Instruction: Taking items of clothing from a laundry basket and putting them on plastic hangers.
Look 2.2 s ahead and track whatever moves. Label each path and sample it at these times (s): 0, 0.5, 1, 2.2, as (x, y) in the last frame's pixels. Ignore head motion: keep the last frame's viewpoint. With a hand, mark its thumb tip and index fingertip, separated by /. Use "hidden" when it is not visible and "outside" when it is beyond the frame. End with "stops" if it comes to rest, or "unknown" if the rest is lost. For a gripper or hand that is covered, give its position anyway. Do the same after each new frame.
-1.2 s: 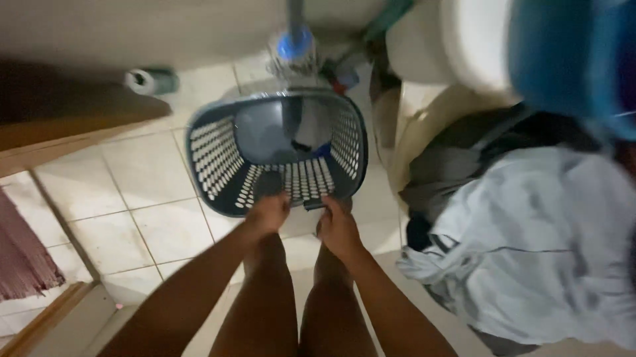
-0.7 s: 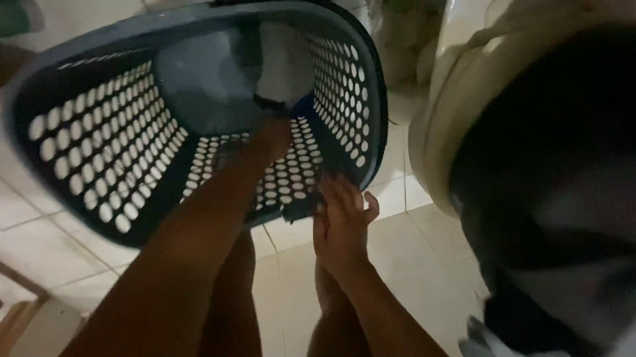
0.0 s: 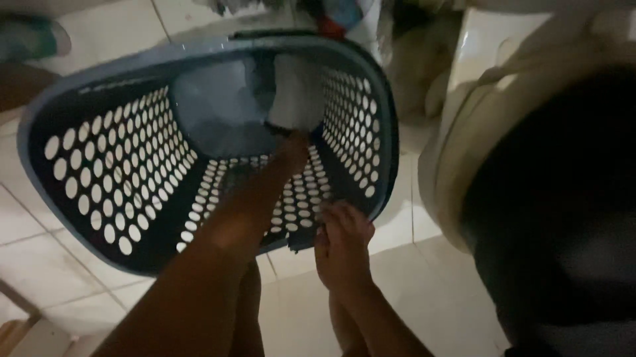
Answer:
grey underwear with blue waistband: (296, 97) (279, 119) hidden hidden
left hand: (305, 156)/(300, 149) (307, 144)/(306, 135) outside unknown
right hand: (322, 232)/(323, 213) (335, 246)/(337, 219) outside/(279, 318) unknown

